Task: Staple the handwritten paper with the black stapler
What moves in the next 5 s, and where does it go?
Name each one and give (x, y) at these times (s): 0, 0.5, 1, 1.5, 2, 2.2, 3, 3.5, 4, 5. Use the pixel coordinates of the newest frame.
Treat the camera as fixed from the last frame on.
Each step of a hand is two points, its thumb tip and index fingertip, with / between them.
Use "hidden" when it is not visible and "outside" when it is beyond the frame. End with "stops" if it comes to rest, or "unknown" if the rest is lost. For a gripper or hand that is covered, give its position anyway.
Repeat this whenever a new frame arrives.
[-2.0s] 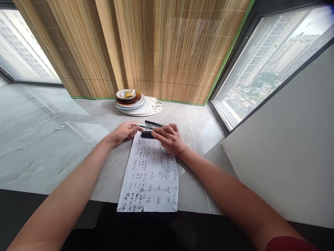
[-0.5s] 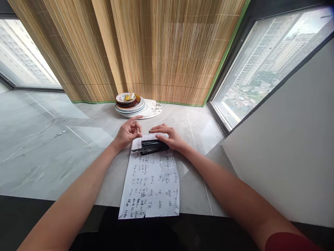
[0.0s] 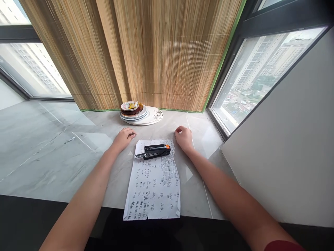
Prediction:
black stapler: (155, 151) (155, 151) (152, 151) (150, 152) (150, 151) (150, 150) (150, 150) (151, 150) (146, 156) (185, 165)
handwritten paper: (154, 181) (154, 181) (154, 181) (154, 181) (154, 181) (154, 181) (154, 181) (154, 181) (154, 181) (153, 172)
left hand: (135, 135)/(137, 136) (130, 135)/(131, 133) (137, 155)/(139, 153) (140, 156)/(142, 154) (141, 156)/(141, 155) (141, 156)/(140, 154) (141, 156)/(141, 154) (140, 158)/(140, 156) (141, 158)/(139, 154) (174, 193)/(177, 177)
right hand: (177, 132)/(175, 132) (171, 131)/(170, 132) (164, 140)/(161, 141) (153, 151)/(152, 148) (154, 151)/(152, 147) (155, 151)/(153, 147) (155, 151)/(153, 147) (156, 147)/(152, 145) (148, 158)/(146, 151) (187, 169)/(181, 158)

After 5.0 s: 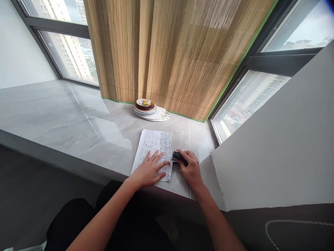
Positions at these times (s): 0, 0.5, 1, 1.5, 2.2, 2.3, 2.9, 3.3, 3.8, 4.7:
black stapler: (179, 158) (174, 158) (174, 158) (174, 158) (176, 157) (180, 156) (162, 143) (163, 145) (153, 147) (153, 147)
left hand: (165, 175)/(171, 164) (166, 177)/(174, 165) (167, 176)/(174, 166) (167, 176)/(173, 165) (166, 177)/(173, 166) (166, 177)/(173, 165) (135, 145)/(137, 139) (106, 138)/(103, 133) (106, 139)/(102, 134) (108, 139)/(109, 135)
right hand: (180, 159)/(177, 150) (177, 162)/(168, 153) (175, 161)/(168, 153) (175, 161)/(168, 153) (179, 159)/(174, 151) (182, 157)/(181, 148) (165, 145)/(163, 136) (165, 143)/(165, 137) (150, 133)/(154, 128) (155, 137)/(157, 129)

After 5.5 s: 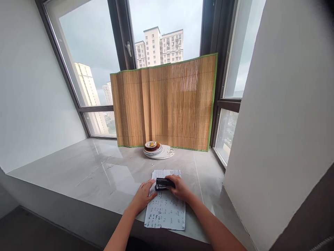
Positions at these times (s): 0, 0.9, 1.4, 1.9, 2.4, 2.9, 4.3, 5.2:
black stapler: (164, 184) (164, 184) (163, 184) (164, 180) (158, 187) (165, 182) (169, 184) (170, 184)
left hand: (155, 193)/(156, 182) (155, 192)/(152, 179) (153, 193)/(152, 179) (144, 177)/(145, 171) (146, 182)/(151, 179) (148, 184)/(151, 179) (145, 178)/(149, 185) (150, 173)/(152, 170)
right hand: (168, 188)/(164, 180) (173, 177)/(178, 183) (171, 176)/(173, 182) (167, 181)/(165, 178) (162, 188)/(158, 187) (164, 183)/(165, 178) (188, 169)/(186, 170) (175, 178)/(184, 182)

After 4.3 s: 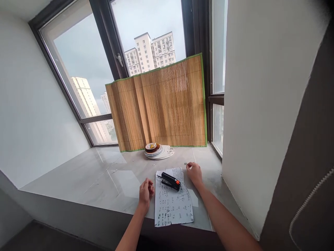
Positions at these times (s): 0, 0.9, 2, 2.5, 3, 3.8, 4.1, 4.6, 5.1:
black stapler: (170, 181) (170, 180) (166, 179) (165, 181) (164, 183) stops
left hand: (147, 177)/(151, 184) (152, 173)/(153, 170) (152, 180)/(154, 177) (154, 182)/(156, 181) (155, 183)/(157, 182) stops
right hand: (187, 165)/(185, 167) (174, 175)/(184, 177) (168, 185)/(164, 175) (169, 185)/(162, 178) (168, 186)/(160, 181) (168, 182)/(162, 179) stops

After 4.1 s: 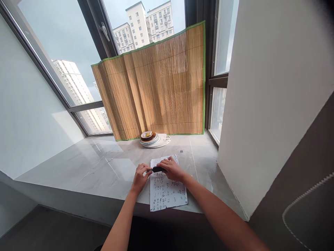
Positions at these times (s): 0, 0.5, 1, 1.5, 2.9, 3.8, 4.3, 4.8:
black stapler: (159, 169) (158, 169) (159, 169) (159, 168) (161, 167) (149, 171) (133, 174) (133, 174)
left hand: (151, 171)/(152, 170) (152, 171)/(153, 170) (152, 172)/(153, 170) (152, 172)/(153, 169) (153, 174)/(152, 169) (143, 167)/(144, 169) (136, 173)/(140, 174) (134, 173)/(138, 175)
right hand: (162, 170)/(157, 168) (162, 171)/(157, 168) (162, 171)/(156, 169) (162, 171)/(157, 168) (164, 172)/(160, 165) (159, 175)/(155, 167) (176, 157)/(176, 154) (157, 159)/(159, 154)

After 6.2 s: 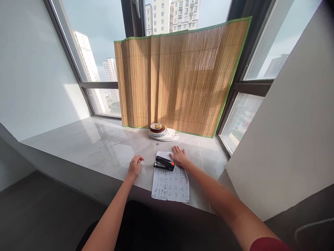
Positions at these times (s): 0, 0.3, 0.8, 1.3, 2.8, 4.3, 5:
black stapler: (164, 164) (164, 164) (164, 164) (192, 151) (182, 168) (189, 160) (173, 164)
handwritten paper: (171, 179) (171, 179) (171, 179) (171, 179) (172, 171) (173, 173) (173, 175)
left hand: (139, 160)/(144, 161) (149, 164)/(153, 161) (154, 170)/(154, 163) (153, 168)/(153, 161) (184, 188)/(191, 178) (182, 187)/(185, 178) (161, 167)/(167, 164)
right hand: (169, 153)/(172, 148) (174, 152)/(173, 149) (177, 158)/(175, 155) (180, 156)/(174, 148) (191, 174)/(182, 167) (194, 160)/(195, 155) (184, 161)/(179, 161)

